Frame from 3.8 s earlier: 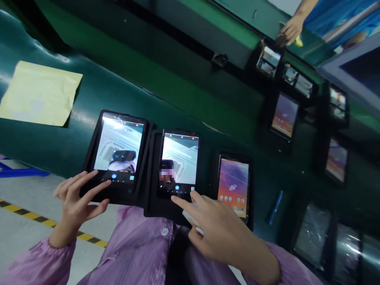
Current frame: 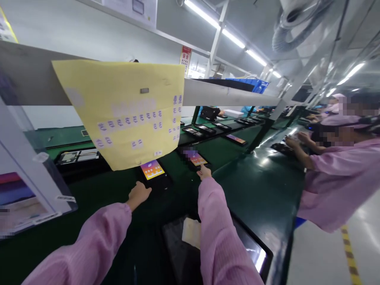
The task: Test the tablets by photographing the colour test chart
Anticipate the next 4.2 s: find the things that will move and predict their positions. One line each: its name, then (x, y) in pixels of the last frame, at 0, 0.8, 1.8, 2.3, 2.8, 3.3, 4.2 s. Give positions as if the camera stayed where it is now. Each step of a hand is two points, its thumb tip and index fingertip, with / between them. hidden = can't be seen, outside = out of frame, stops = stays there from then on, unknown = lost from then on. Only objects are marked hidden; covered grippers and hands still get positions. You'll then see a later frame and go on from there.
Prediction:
black tablet: hidden (142, 172) outside hidden hidden hidden hidden
black tablet: (194, 158) (198, 162) outside outside stops
black tray: (196, 162) (200, 166) outside outside stops
right hand: (198, 161)/(199, 163) (204, 175)/(204, 174) outside unknown

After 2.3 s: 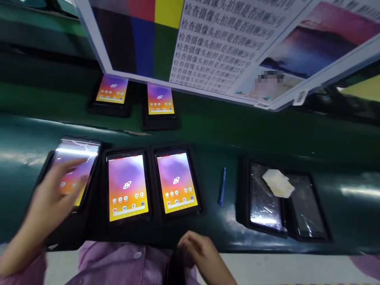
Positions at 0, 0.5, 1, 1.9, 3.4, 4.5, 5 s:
right hand: (181, 229)/(179, 244) (193, 160)/(190, 156) (189, 162)/(187, 156) (189, 164)/(186, 160) (194, 163)/(186, 160) (195, 157)/(186, 155) (194, 158)/(185, 155)

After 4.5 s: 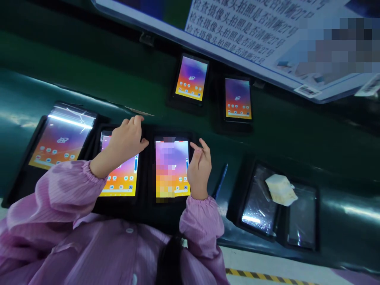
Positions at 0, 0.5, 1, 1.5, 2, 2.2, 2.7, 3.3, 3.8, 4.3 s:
left hand: (143, 137)/(143, 122) (141, 140)/(140, 125) (76, 191)/(79, 169) (118, 202)/(127, 188) (92, 124)/(89, 104) (96, 120)/(91, 95) (97, 119)/(95, 95) (99, 116)/(100, 98) (96, 118)/(98, 101) (96, 120)/(97, 101)
right hand: (199, 147)/(189, 143) (197, 148)/(189, 144) (182, 186)/(191, 157) (185, 175)/(193, 153) (193, 164)/(201, 149) (195, 164)/(202, 150) stops

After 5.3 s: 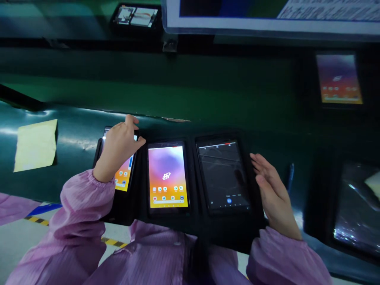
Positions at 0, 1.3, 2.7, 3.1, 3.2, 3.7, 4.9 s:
black tablet: (223, 176) (223, 176) (223, 176) (223, 176) (228, 175) (248, 182) hidden
left hand: (140, 135)/(137, 122) (125, 188)/(115, 159) unknown
right hand: (254, 171)/(256, 155) (197, 198)/(213, 165) (213, 183)/(225, 175) (244, 182)/(244, 177) (250, 180)/(246, 185) (329, 206)/(273, 173) unknown

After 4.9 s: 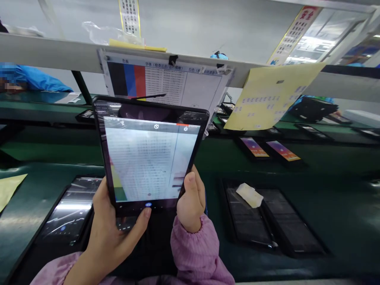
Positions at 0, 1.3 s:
left hand: (144, 200)/(123, 174) (112, 259)/(101, 222)

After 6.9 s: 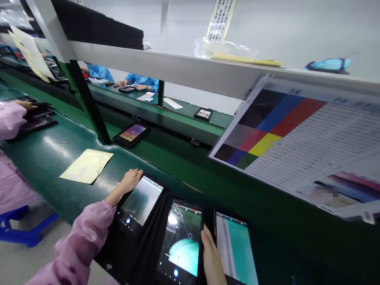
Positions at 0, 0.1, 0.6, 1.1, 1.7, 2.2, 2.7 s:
black tablet: hidden (181, 242) (177, 271) stops
black tablet: (138, 204) (139, 203) (143, 203) (270, 234) (274, 235) (271, 235) (275, 237)
left hand: (147, 172)/(144, 170) (147, 173)/(144, 172) (142, 166)/(143, 166) (223, 247)/(209, 198) (235, 283)/(210, 222) (231, 279)/(211, 226) outside/(210, 226)

